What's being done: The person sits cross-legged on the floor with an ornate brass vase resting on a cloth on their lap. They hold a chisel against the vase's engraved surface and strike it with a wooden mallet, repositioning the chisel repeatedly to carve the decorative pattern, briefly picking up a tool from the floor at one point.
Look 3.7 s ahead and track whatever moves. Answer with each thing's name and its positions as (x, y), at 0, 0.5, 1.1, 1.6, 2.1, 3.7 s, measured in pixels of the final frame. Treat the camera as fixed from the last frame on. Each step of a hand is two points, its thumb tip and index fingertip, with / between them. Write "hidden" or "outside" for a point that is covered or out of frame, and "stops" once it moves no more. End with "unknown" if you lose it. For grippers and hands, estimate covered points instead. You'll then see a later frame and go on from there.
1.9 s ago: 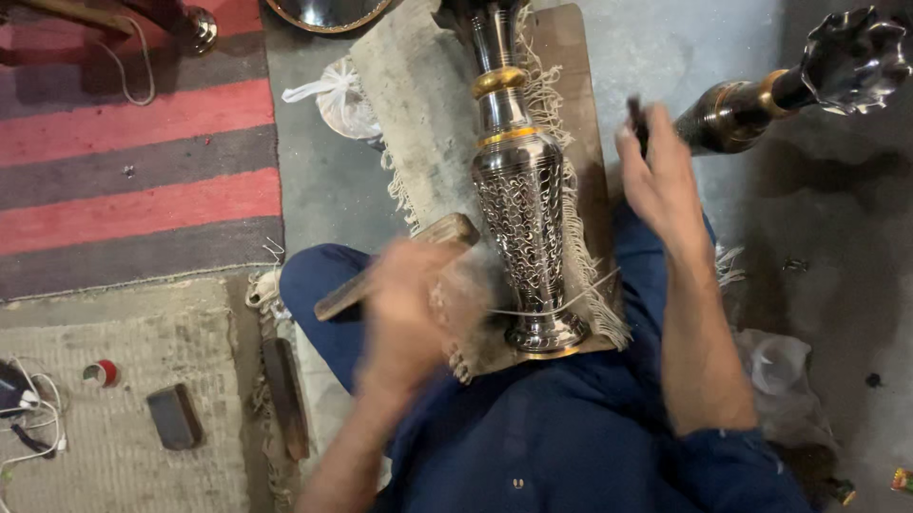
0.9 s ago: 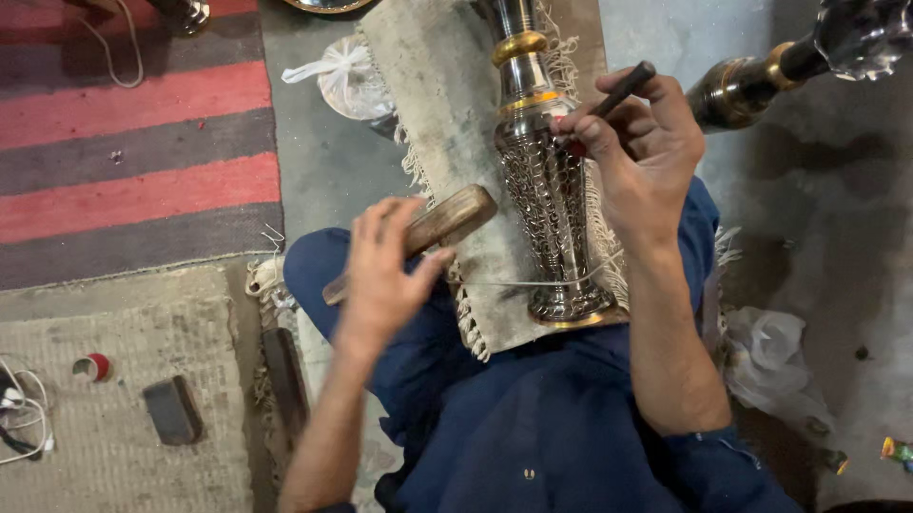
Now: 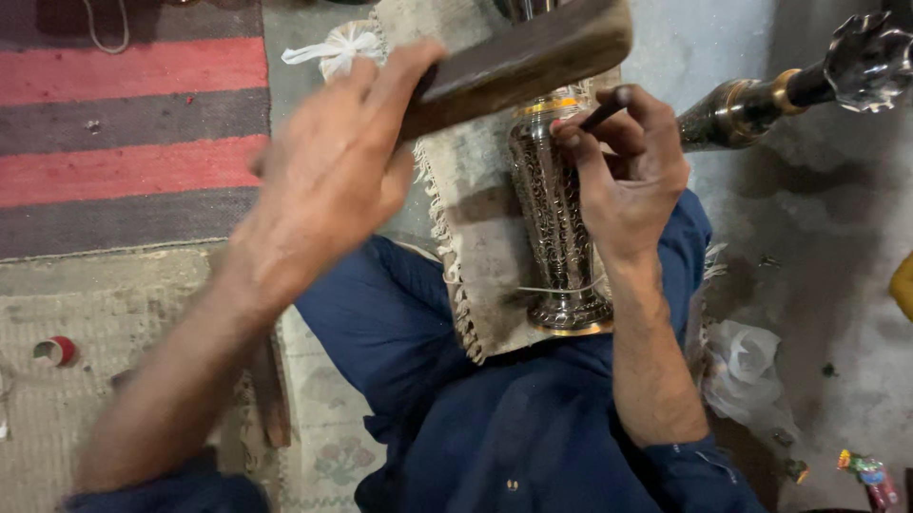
wooden mallet stick: (456, 88) (498, 49) (483, 58) (445, 60) (474, 48) (446, 71)
red-tipped metal chisel: (593, 117) (600, 115) (605, 111) (602, 114) (601, 112) (623, 116)
left hand: (398, 139)/(429, 49) (413, 88)/outside (403, 51)/(478, 2) (389, 59)/(450, 14) (389, 60)/(445, 32) (397, 129)/(417, 25)
right hand: (572, 127)/(610, 99) (581, 125)/(622, 95) (583, 123)/(621, 95) (581, 123)/(622, 93) (582, 123)/(616, 93) (601, 124)/(632, 98)

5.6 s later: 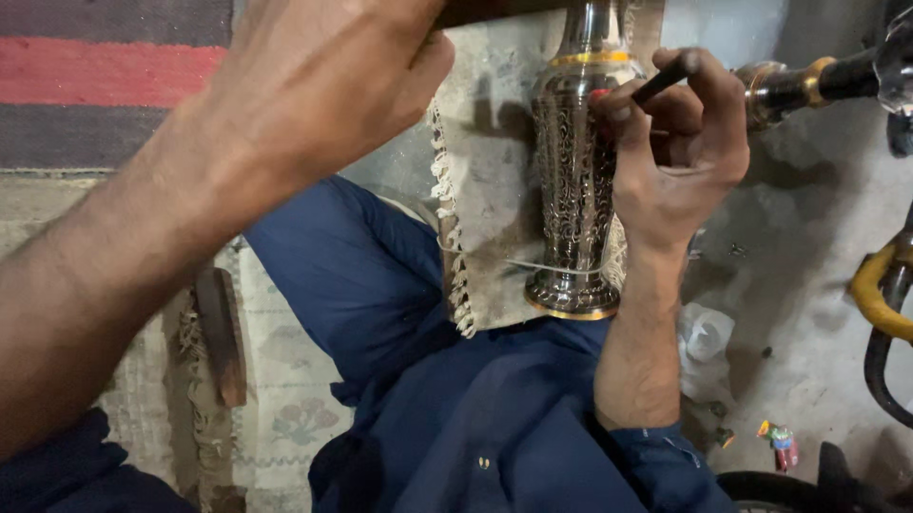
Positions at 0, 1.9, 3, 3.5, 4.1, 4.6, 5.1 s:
wooden mallet stick: (471, 9) hidden (393, 200) (370, 168) (409, 58) (447, 66) (442, 37)
red-tipped metal chisel: (648, 88) (669, 71) (598, 25) (571, 38) (569, 41) stops
right hand: (630, 96)/(675, 66) (649, 88)/(686, 56) (590, 56)/outside (563, 71)/outside (558, 75)/(572, 4) (560, 76)/outside (562, 80)/(564, 8)

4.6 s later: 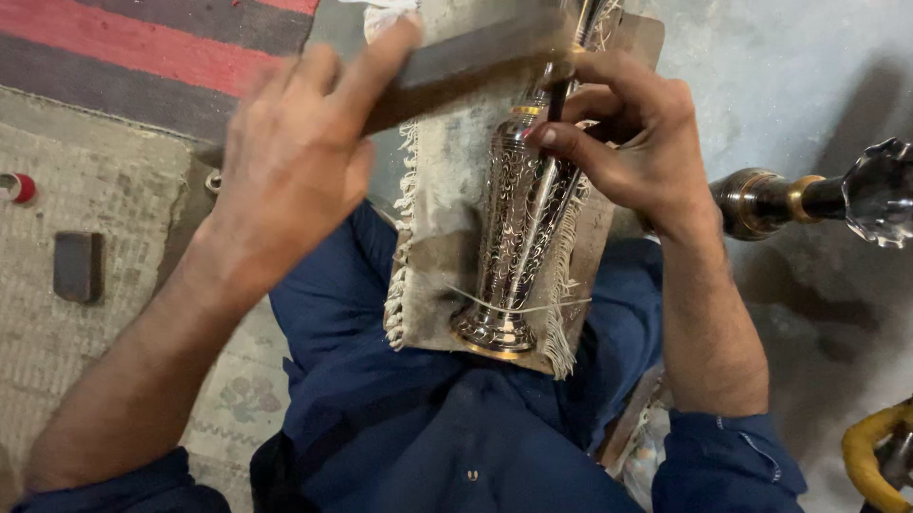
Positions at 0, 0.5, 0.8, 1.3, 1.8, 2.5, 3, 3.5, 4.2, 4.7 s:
wooden mallet stick: (407, 88) (407, 64) (415, 77) (408, 60) (405, 67) (371, 88) (364, 118) (363, 75) (413, 76) (395, 86)
red-tipped metal chisel: (555, 104) (552, 108) (552, 108) (546, 118) (548, 117) (606, 78) (563, 119) (565, 118) (560, 120) (557, 127)
left hand: (359, 124)/(393, 21) (354, 111)/(394, 6) (361, 102)/outside (353, 99)/outside (358, 106)/(385, 3) (354, 136)/(366, 36) (411, 194)/(394, 122) (376, 132)/(362, 20) (364, 122)/(397, 27) (365, 102)/outside
right hand: (542, 134)/(553, 68) (541, 136)/(549, 75) (541, 138)/(546, 86) (543, 143)/(541, 90) (547, 144)/(540, 93) (583, 103)/(595, 59) (553, 145)/(558, 80) (549, 140)/(564, 84) (549, 145)/(563, 81) (550, 150)/(559, 95)

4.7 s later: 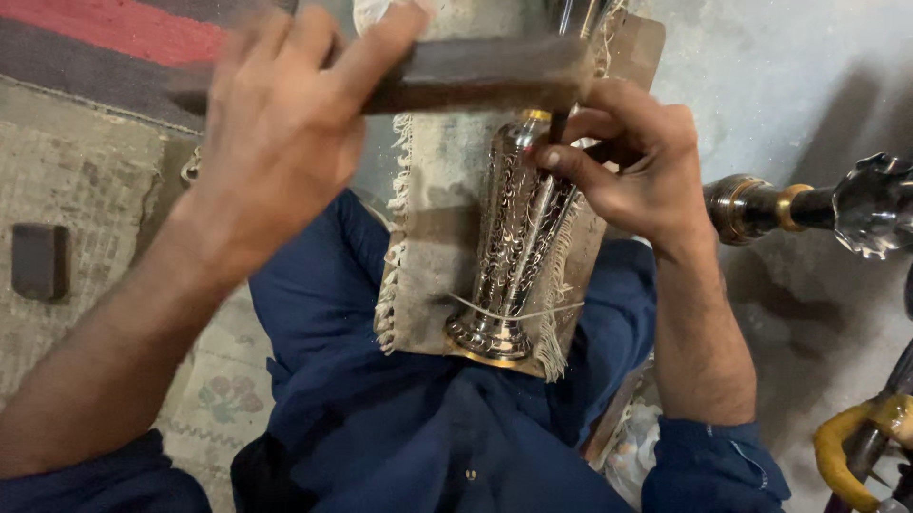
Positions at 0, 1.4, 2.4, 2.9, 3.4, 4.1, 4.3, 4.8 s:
wooden mallet stick: (392, 83) (366, 99) (345, 98) (388, 122) (396, 98) (366, 84) (368, 83) (380, 92)
red-tipped metal chisel: (555, 128) (559, 107) (551, 130) (551, 134) (549, 142) (545, 145) (544, 144) (544, 127)
left hand: (358, 97)/outside (335, 117)/(390, 27) (368, 153)/(347, 51) (358, 147)/(371, 50) (341, 126)/(395, 55) (349, 132)/(385, 41) (351, 136)/(389, 46) (354, 124)/(389, 44)
right hand: (546, 152)/(558, 97) (560, 133)/(571, 67) (543, 159)/(557, 105) (543, 161)/(554, 103) (542, 168)/(548, 107) (541, 167)/(543, 112) (543, 165)/(539, 112) (540, 157)/(547, 95)

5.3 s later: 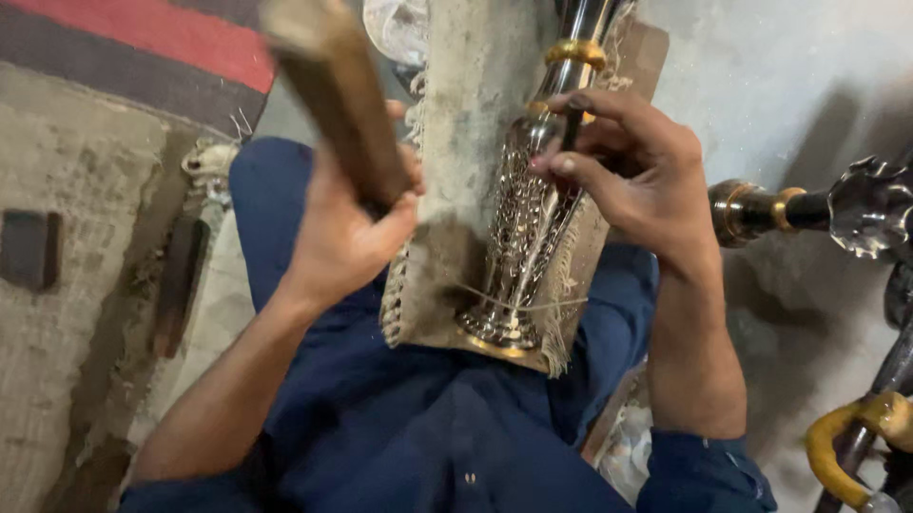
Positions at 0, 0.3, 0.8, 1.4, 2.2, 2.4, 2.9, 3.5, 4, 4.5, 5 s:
wooden mallet stick: (357, 128) (388, 97) (420, 103) (417, 95) (419, 97) (398, 95) (392, 79) (312, 115) (370, 127) (387, 120) (409, 128)
red-tipped metal chisel: (568, 134) (562, 133) (564, 135) (561, 137) (556, 143) (558, 141) (558, 130) (568, 146) (547, 148) stops
left hand: (412, 188)/(382, 95) (384, 180)/(370, 101) (391, 143)/(401, 39) (385, 129)/(419, 40) (382, 124)/(402, 30) (368, 113)/(397, 31) (371, 115)/(394, 21) (398, 172)/(366, 112) (379, 197)/(354, 125) (378, 177)/(397, 92) (369, 166)/(397, 90)
right hand: (564, 162)/(571, 108) (553, 157)/(570, 100) (550, 154)/(565, 112) (550, 161)/(565, 102) (548, 170)/(559, 109) (549, 167)/(553, 111) (547, 156)/(567, 94) (574, 167)/(577, 116) (541, 174)/(546, 114) (536, 178)/(551, 129) (540, 183)/(549, 131)

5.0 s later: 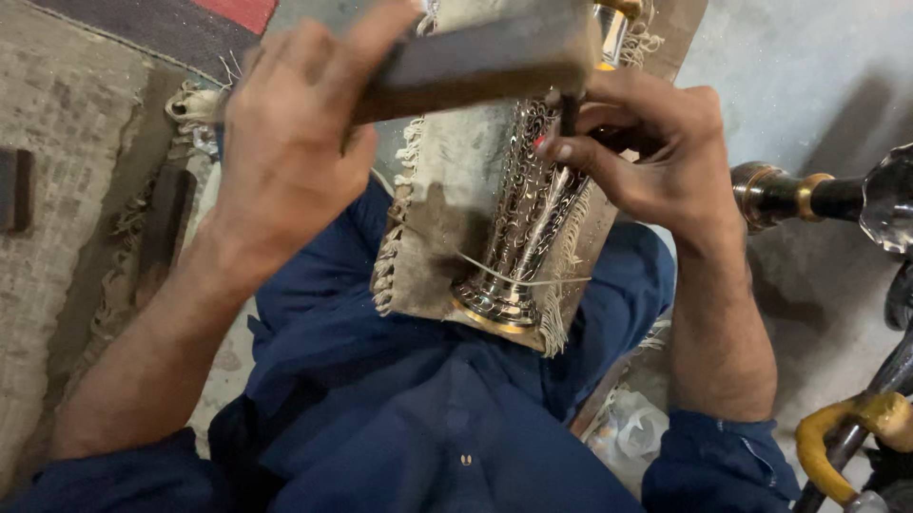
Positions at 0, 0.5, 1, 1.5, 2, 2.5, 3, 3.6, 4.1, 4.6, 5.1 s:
wooden mallet stick: (414, 78) (358, 51) (399, 76) (344, 47) (308, 63) (360, 110) (377, 136) (367, 136) (384, 139) (413, 60) (506, 35)
red-tipped metal chisel: (566, 117) (563, 125) (565, 119) (573, 105) (548, 124) (653, 166) (683, 208) (659, 283) (604, 179) (603, 174) (599, 169)
left hand: (367, 119)/(402, 28) (358, 103)/(398, 11) (357, 114)/(392, 29) (375, 101)/outside (356, 115)/(365, 25) (351, 154)/(344, 107) (418, 181)/(424, 150) (520, 347)/(537, 353) (360, 160)/(362, 118) (378, 127)/(408, 39) outside
right hand: (551, 152)/(566, 94) (550, 151)/(562, 101) (563, 149)/(564, 93) (561, 133)/(575, 82) (556, 149)/(551, 89) (642, 164)/(664, 139) (680, 169)/(660, 187) (653, 277)/(662, 270) (577, 180)/(612, 163) (580, 181)/(626, 161) (584, 169)/(620, 149)

